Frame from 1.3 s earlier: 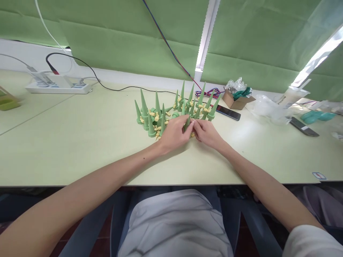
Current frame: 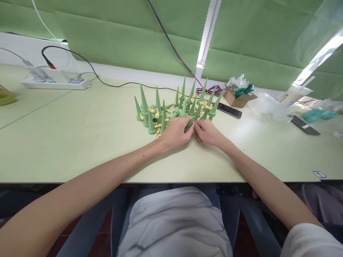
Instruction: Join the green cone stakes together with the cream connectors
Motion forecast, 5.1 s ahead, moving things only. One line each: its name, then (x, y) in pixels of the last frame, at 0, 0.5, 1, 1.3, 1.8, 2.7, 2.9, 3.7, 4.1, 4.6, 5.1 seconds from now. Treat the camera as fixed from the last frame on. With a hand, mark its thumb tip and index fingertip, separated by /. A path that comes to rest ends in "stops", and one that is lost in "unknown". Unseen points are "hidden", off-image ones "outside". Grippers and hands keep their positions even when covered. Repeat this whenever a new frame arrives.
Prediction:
right hand: (192, 123)/(198, 134) (194, 124)/(199, 136) (195, 125)/(200, 136) (196, 125)/(201, 137) (194, 121)/(199, 132) (193, 113)/(198, 125) (194, 112)/(197, 124) (193, 112)/(199, 128) (193, 117)/(199, 129) (194, 118)/(198, 129) (194, 121)/(198, 131)

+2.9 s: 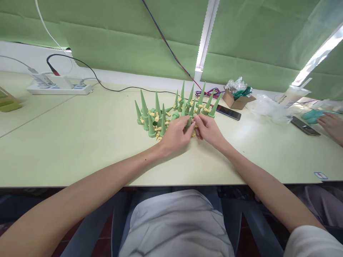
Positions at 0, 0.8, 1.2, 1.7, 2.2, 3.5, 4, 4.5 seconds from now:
green cone stake: (189, 124) (189, 124) (190, 128) (190, 128) (190, 129) (192, 132) stops
left hand: (195, 124)/(192, 129) (194, 125)/(192, 130) (194, 128)/(190, 134) (194, 129)/(189, 135) (193, 131)/(188, 136) (193, 135)/(189, 138) (193, 135)/(191, 139) (193, 136)/(193, 139)
right hand: (193, 115)/(196, 126) (192, 115)/(198, 130) (192, 119)/(199, 132) (193, 121)/(198, 132) (194, 124)/(198, 133) (196, 130)/(199, 138) stops

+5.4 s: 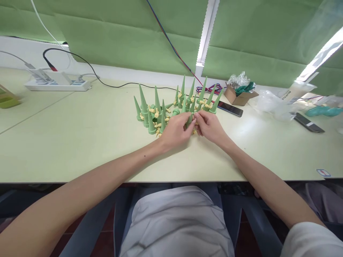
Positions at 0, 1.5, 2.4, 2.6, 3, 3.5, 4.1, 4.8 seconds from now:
left hand: (195, 121)/(193, 127) (195, 121)/(192, 127) (195, 121)/(192, 127) (195, 119)/(192, 125) (196, 121)/(192, 126) (195, 122)/(191, 128) (192, 131)/(189, 134) (195, 127)/(186, 131)
right hand: (193, 113)/(198, 125) (193, 114)/(198, 125) (194, 114)/(198, 125) (193, 115)/(195, 124) (193, 112)/(199, 125) (194, 114)/(198, 125) (195, 126)/(198, 132) (195, 121)/(199, 128)

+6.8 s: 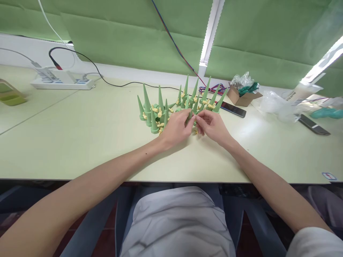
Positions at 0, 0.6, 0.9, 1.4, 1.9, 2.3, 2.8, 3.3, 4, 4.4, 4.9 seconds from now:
left hand: (195, 118)/(192, 123) (195, 118)/(193, 124) (194, 118)/(190, 125) (194, 118)/(191, 124) (196, 119)/(193, 125) (194, 119)/(192, 125) (195, 121)/(194, 126) (192, 122)/(198, 124) (194, 121)/(198, 123) (197, 119)/(195, 116) (195, 120)/(195, 115)
right hand: (194, 115)/(198, 122) (194, 114)/(199, 125) (193, 116)/(198, 125) (192, 117)/(197, 124) (194, 115)/(200, 127) (194, 117)/(198, 127) (194, 116)/(201, 129) (195, 112)/(202, 126) (195, 111)/(204, 126) (201, 107)/(203, 127) (199, 109)/(202, 129)

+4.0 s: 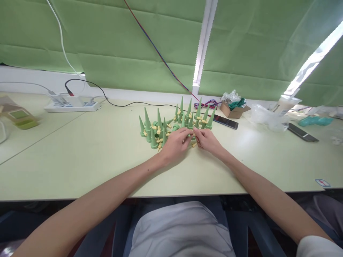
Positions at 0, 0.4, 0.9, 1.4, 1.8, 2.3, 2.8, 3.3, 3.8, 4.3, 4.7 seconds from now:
green cone stake: (189, 135) (186, 131) (184, 130) (187, 131) (189, 134) (201, 127) (202, 128) (201, 123) (200, 122) (199, 122) (200, 126)
left hand: (191, 136)/(195, 137) (194, 134)/(192, 131) (192, 134)/(192, 130) (189, 134)/(189, 134) (188, 138)/(186, 142) (193, 139)/(191, 130) (190, 141)/(191, 137) (190, 140)/(191, 139) (191, 141)/(192, 140) stops
right hand: (191, 126)/(201, 140) (196, 124)/(200, 141) (194, 125)/(199, 143) (194, 125)/(200, 136) (187, 135)/(191, 134) (204, 121)/(207, 128) (205, 119)/(212, 129) (208, 119)/(206, 121) (205, 119)/(203, 122) (205, 118)/(204, 122) (204, 118)/(209, 126)

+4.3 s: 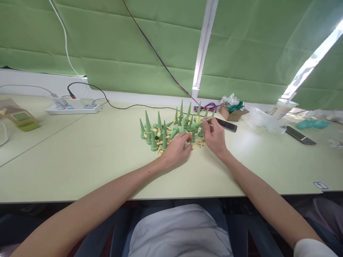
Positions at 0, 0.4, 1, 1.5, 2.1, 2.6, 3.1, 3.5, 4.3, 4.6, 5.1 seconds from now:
left hand: (191, 144)/(191, 144) (191, 144)/(192, 144) (190, 146)/(191, 146) (191, 146)/(192, 147) (184, 145)/(189, 133) (186, 145)/(190, 136) (183, 144)/(184, 134) (183, 144)/(184, 135) (184, 144)/(184, 136) (185, 143)/(186, 139) (185, 143)/(187, 143)
right hand: (204, 121)/(204, 125) (203, 121)/(208, 129) (197, 125)/(200, 128) (193, 129)/(194, 126) (193, 129)/(194, 124) stops

